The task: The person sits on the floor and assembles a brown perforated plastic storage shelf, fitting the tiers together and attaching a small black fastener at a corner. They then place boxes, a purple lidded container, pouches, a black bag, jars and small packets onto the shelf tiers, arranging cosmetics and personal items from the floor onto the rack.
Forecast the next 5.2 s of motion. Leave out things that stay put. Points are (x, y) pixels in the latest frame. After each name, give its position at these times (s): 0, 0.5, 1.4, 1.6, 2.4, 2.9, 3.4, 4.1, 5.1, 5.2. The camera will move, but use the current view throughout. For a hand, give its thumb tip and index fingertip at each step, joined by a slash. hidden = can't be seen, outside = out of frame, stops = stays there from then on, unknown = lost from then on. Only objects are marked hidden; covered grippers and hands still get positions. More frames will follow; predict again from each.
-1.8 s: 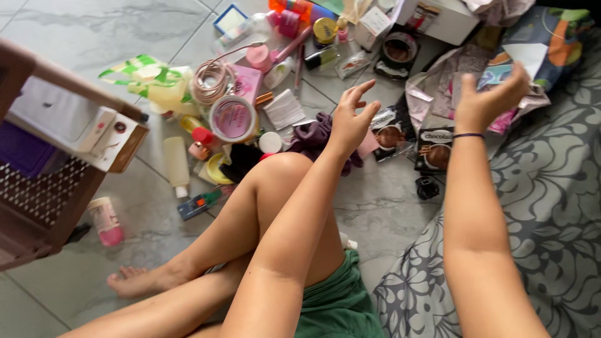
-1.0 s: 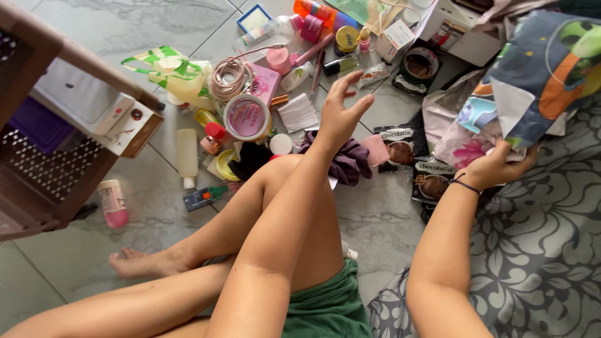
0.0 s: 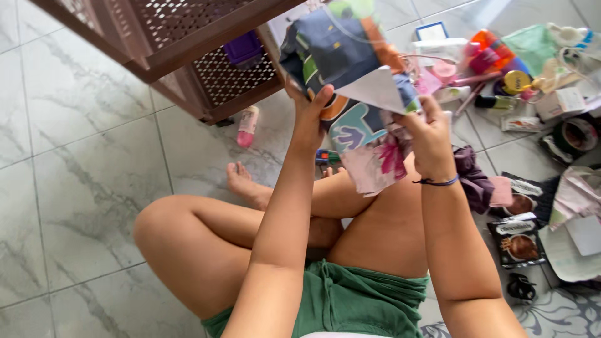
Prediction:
blue cartoon-print wrapping paper bundle: (357, 89) (275, 113) (251, 119) (245, 115) (223, 99) (205, 84) stops
pink floral wrapping paper stack: (575, 221) (575, 221) (575, 221) (575, 221) (575, 221) (575, 221) (575, 221) (582, 220) (515, 199) (515, 201)
left hand: (330, 91)/(298, 68) (252, 127)/(266, 115) (219, 93)/(217, 85) (219, 91)/(211, 84) (229, 94)/(214, 85) (306, 100)/(294, 79) (495, 143)/(496, 114) (481, 173)/(462, 153) (436, 173)/(432, 163) (439, 174)/(435, 157)
right hand: (402, 114)/(402, 103) (305, 149)/(308, 110) (229, 101)/(232, 84) (223, 95)/(228, 90) (219, 95)/(216, 85) (307, 92)/(304, 68) (508, 144)/(557, 127) (488, 186)/(490, 184) (600, 190)/outside outside

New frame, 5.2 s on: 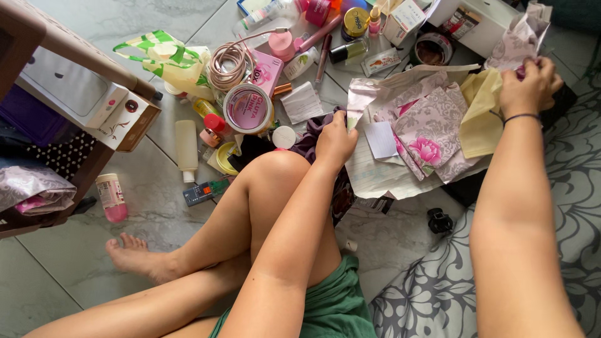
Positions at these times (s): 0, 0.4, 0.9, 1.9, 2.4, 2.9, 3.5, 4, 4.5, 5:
pink floral wrapping paper stack: (423, 130) (434, 128) (432, 123) (382, 107) (381, 122) (379, 124) (389, 120) (383, 119) (400, 68) (190, 131)
crumpled pink floral paper piece: (519, 42) (398, 96) (391, 101) hidden hidden hidden hidden hidden hidden hidden
left hand: (353, 129)/(344, 114) (350, 118)/(343, 103) (375, 149)/(380, 124) (375, 156)/(372, 124) (371, 118)/(362, 108) (379, 131)/(370, 120) (367, 113)/(339, 90) (371, 110)/(345, 92) (370, 80)/(358, 63) (196, 122)/(189, 114)
right hand: (506, 72)/(525, 56) (395, 139)/(402, 134) (411, 137)/(416, 137) (383, 133)/(393, 104) (346, 154)/(348, 135) (400, 119)/(414, 110) (411, 133)/(409, 111) (402, 138)/(411, 101) (427, 107)/(423, 63) (244, 138)/(211, 76)

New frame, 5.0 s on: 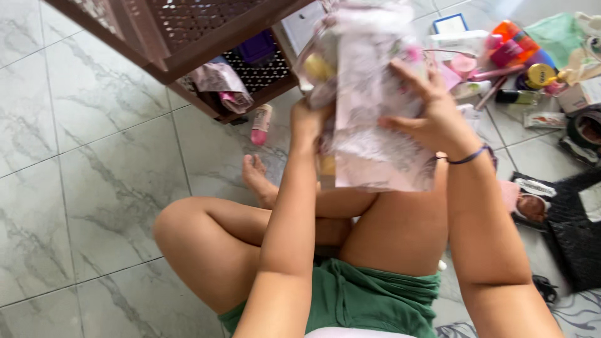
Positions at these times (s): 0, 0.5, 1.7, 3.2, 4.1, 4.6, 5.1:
pink floral wrapping paper stack: (371, 99) (288, 100) (269, 96) (250, 119) (257, 79) (238, 78) (238, 78)
left hand: (337, 99)/(330, 92) (277, 102)/(270, 92) (225, 98)/(222, 108) (218, 135)/(208, 129) (299, 111)/(280, 83) (481, 137)/(514, 100) (484, 208)/(510, 185)
right hand: (384, 127)/(394, 66) (309, 129)/(300, 82) (289, 62)/(286, 56) (237, 75)/(234, 69) (293, 100)/(284, 68) (504, 127)/(547, 93) (538, 245)/(579, 277)

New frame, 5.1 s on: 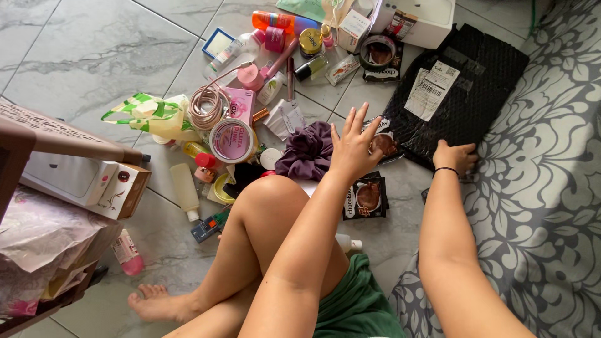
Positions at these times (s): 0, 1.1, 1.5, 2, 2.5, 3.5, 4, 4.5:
black bubble mailer bag: (453, 94) (298, 90) (275, 125) (275, 123) (245, 87) (172, 164) (124, 200) (123, 203)
left hand: (376, 149)/(378, 118) (254, 121)/(212, 73) (227, 170)/(240, 143) (239, 158)/(242, 136) (233, 122)/(231, 127) (168, 195)/(158, 189) (117, 230)/(109, 226) (135, 234)/(141, 231)
right hand: (440, 135)/(480, 137) (360, 110)/(366, 57) (345, 119)/(324, 106) (322, 103)/(309, 97) (297, 80)/(312, 86) (212, 151)/(229, 118) (158, 164)/(162, 143) (99, 124)/(89, 109)

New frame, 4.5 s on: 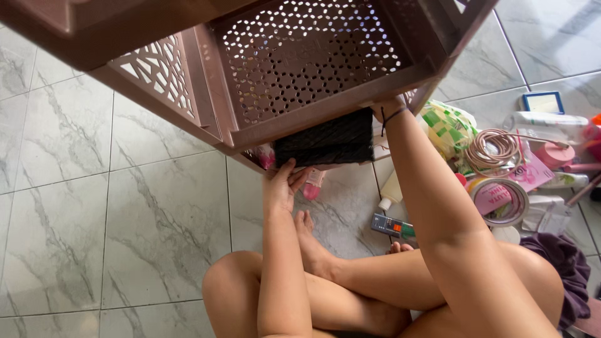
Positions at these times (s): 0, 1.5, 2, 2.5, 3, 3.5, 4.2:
black bubble mailer bag: (326, 139) (325, 124) stops
left hand: (292, 160)/(292, 161) (442, 178)/(449, 157) (535, 225)/(542, 200) (522, 241)/(531, 217) outside outside (593, 304)/(555, 250)
right hand: (357, 71)/(361, 55) (455, 184)/(475, 151) (548, 245)/(578, 236) outside outside outside (587, 292)/outside

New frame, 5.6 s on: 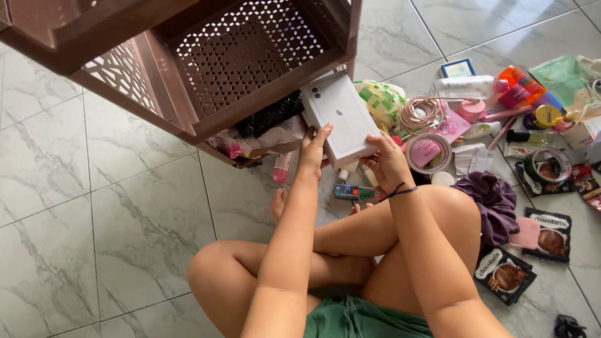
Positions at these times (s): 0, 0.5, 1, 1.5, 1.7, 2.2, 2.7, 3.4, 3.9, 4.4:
white iPhone box: (340, 117) (335, 104) (336, 98) (324, 90) stops
left hand: (329, 127)/(324, 121) (293, 134)/(288, 105) (271, 125)/(271, 121) (264, 133)/(265, 132) (266, 134)/(266, 131) (284, 133)/(285, 124) (354, 117)/(394, 106) (350, 131)/(369, 126) (261, 110)/(256, 76) (273, 112)/(275, 85)
right hand: (373, 137)/(368, 129) (369, 127)/(364, 116) (369, 111)/(365, 105) (357, 97)/(356, 94) (356, 88)/(360, 92) (369, 90)/(370, 91) (362, 167)/(357, 136) (421, 134)/(436, 115) (397, 151)/(395, 128) (404, 154)/(406, 125)

